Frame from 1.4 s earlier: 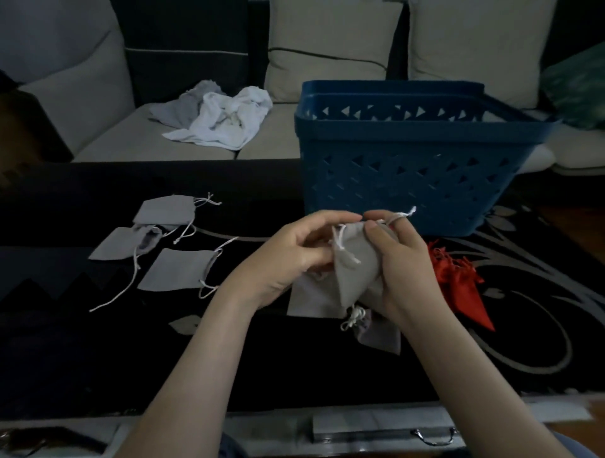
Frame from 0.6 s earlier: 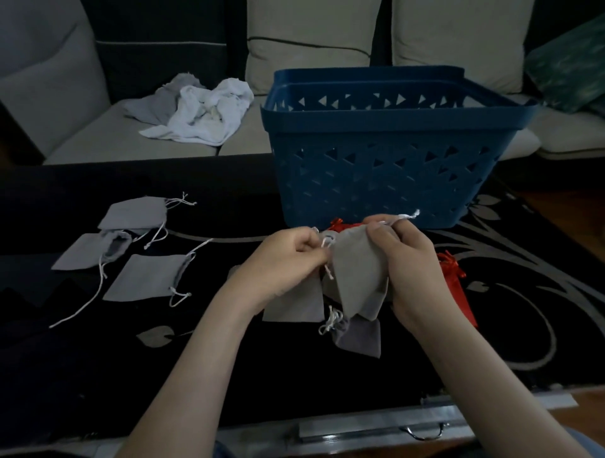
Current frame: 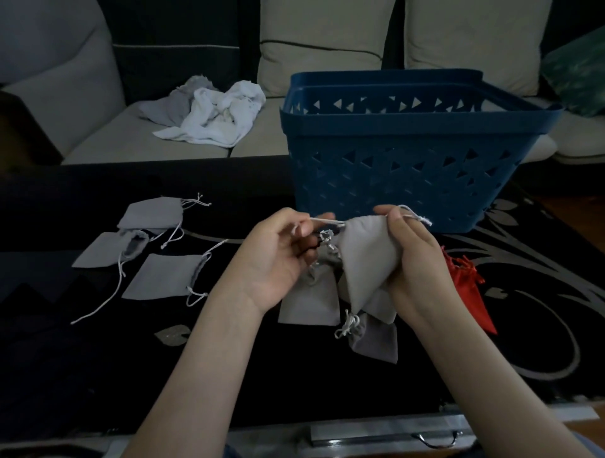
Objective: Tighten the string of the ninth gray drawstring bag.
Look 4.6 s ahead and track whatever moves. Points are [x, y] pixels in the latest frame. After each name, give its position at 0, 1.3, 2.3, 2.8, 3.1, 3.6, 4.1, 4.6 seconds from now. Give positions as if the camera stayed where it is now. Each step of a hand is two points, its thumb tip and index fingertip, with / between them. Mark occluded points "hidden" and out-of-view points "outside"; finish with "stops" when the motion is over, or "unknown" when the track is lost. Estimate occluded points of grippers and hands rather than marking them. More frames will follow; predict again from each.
gray drawstring bag: [368, 258] [338, 285] [336, 284] [338, 274] [322, 292] [325, 242] [325, 248] [315, 269]
left hand: [312, 219]/[299, 234] [323, 234]/[341, 251] [320, 223]/[320, 251] [312, 226]/[317, 224] [322, 218]/[321, 218] [281, 198]/[298, 215] [273, 199]/[291, 210] [311, 223]/[316, 196]
right hand: [391, 207]/[373, 211] [330, 240]/[312, 220] [331, 223]/[335, 219] [336, 228]/[336, 211] [321, 237]/[304, 226] [372, 198]/[364, 184] [377, 206]/[367, 181] [324, 236]/[318, 241]

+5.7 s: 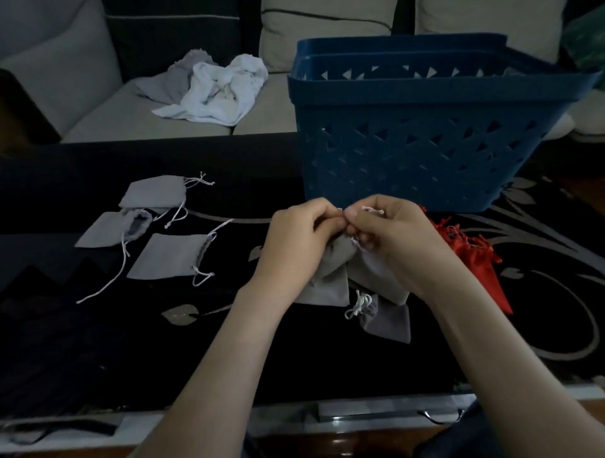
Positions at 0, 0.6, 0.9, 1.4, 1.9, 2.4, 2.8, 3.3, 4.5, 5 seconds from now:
gray drawstring bag: [335, 257] [348, 261] [336, 239] [334, 249] [336, 259] [344, 259] [338, 261] [338, 261] [342, 267] [351, 262]
left hand: [344, 218]/[346, 223] [358, 207]/[363, 217] [343, 191]/[358, 200] [344, 189]/[361, 193] [344, 206]/[347, 209] [351, 207]/[361, 213] [342, 209]/[355, 215] [342, 211]/[356, 220] [355, 205]/[357, 213] [358, 197]/[371, 208]
right hand: [344, 211]/[346, 218] [347, 195]/[344, 192] [336, 219]/[336, 203] [342, 219]/[359, 180] [367, 229]/[377, 249] [354, 216]/[349, 215] [346, 220]/[345, 201] [352, 215]/[353, 219] [357, 217]/[356, 224] [361, 217]/[362, 228]

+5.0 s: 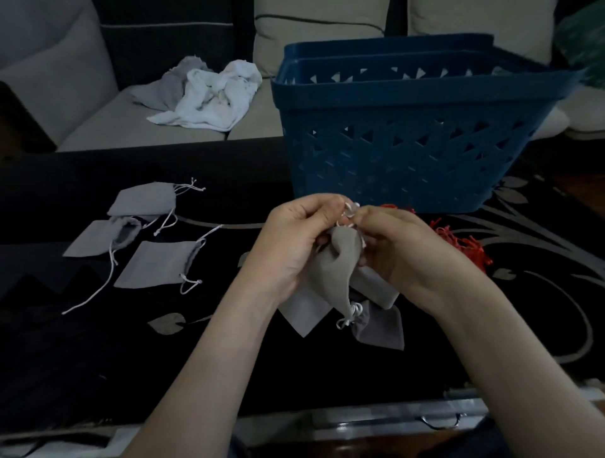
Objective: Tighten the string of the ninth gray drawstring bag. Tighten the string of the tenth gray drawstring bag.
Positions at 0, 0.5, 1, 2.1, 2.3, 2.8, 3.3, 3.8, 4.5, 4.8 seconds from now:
gray drawstring bag: [337, 267] [339, 273] [339, 277] [344, 272] [347, 271] [345, 263] [344, 244] [340, 233] [299, 288] [299, 288]
left hand: [342, 201]/[355, 212] [351, 212]/[357, 214] [336, 229]/[343, 228] [333, 211]/[330, 210] [340, 210]/[336, 211] [349, 209]/[336, 219] [310, 212]/[317, 218] [330, 214]/[328, 230] [234, 262]/[236, 248] [190, 280]/[182, 255]
right hand: [347, 221]/[345, 233] [353, 216]/[337, 228] [336, 232]/[339, 236] [346, 211]/[334, 210] [342, 212]/[331, 212] [351, 213]/[350, 220] [361, 214]/[365, 219] [350, 199]/[353, 197] [280, 258]/[268, 201] [201, 265]/[176, 226]

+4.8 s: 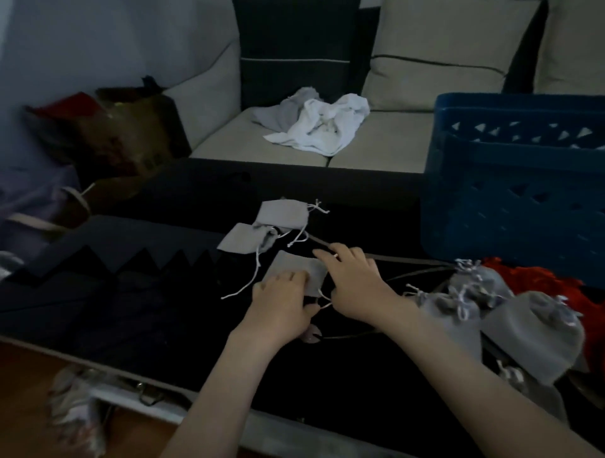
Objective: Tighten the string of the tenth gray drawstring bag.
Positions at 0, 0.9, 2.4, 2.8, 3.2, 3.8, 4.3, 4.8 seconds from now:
gray drawstring bag: [295, 272] [433, 263] [443, 281] [437, 281] [454, 307] [458, 318] [479, 312] [488, 318]
left hand: [318, 297]/[309, 271] [403, 204]/[440, 229] [406, 238]/[417, 221] [397, 214]/[415, 241] [443, 239]/[442, 279] [456, 261]/[456, 287] [485, 258]/[483, 285] [472, 262]/[489, 276]
right hand: [330, 285]/[312, 245] [470, 232]/[452, 235] [493, 239]/[475, 230] [494, 274]/[462, 222] [466, 242]/[441, 237] [451, 259]/[451, 262] [529, 220]/[530, 233] [483, 245]/[473, 206]

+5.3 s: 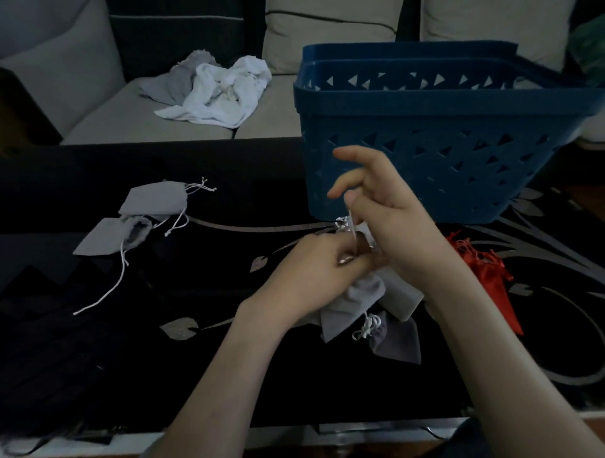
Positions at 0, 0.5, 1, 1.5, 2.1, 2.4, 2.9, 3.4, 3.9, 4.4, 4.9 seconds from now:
gray drawstring bag: [350, 299] [349, 300] [352, 268] [360, 253] [355, 261] [360, 257] [348, 264] [347, 261] [350, 246] [350, 239] [330, 260]
left hand: [385, 250]/[372, 268] [378, 242]/[350, 276] [335, 196]/[351, 230] [335, 208]/[346, 231] [322, 196]/[333, 211] [335, 217]/[340, 213] [324, 213]/[324, 207] [332, 211]/[332, 208] [324, 192]/[342, 196] [292, 191]/[308, 225] [305, 178]/[330, 204]
right hand: [348, 191]/[332, 153] [374, 174]/[370, 144] [338, 209]/[326, 210] [361, 183]/[365, 182] [331, 220]/[326, 200] [339, 217]/[338, 191] [348, 213]/[324, 216] [338, 222]/[338, 224] [373, 187]/[367, 185] [405, 181]/[431, 181] [325, 219]/[326, 219]

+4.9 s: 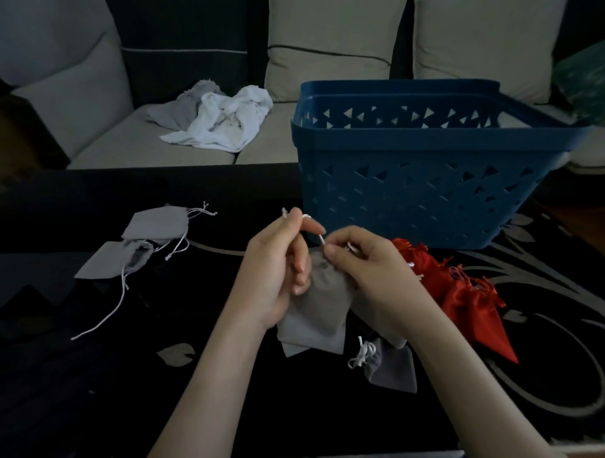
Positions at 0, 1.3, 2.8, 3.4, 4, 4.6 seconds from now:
gray drawstring bag: [323, 287] [318, 283] [342, 301] [332, 274] [316, 284] [319, 290]
left hand: [299, 209]/[323, 234] [303, 224]/[300, 229] [350, 256]/[349, 266] [320, 225]/[338, 237] [324, 230]/[332, 225] [323, 237]/[342, 243]
right hand: [318, 247]/[319, 247] [315, 241]/[314, 246] [331, 236]/[331, 242] [337, 226]/[334, 216] [353, 225]/[358, 256] [336, 247]/[325, 232]

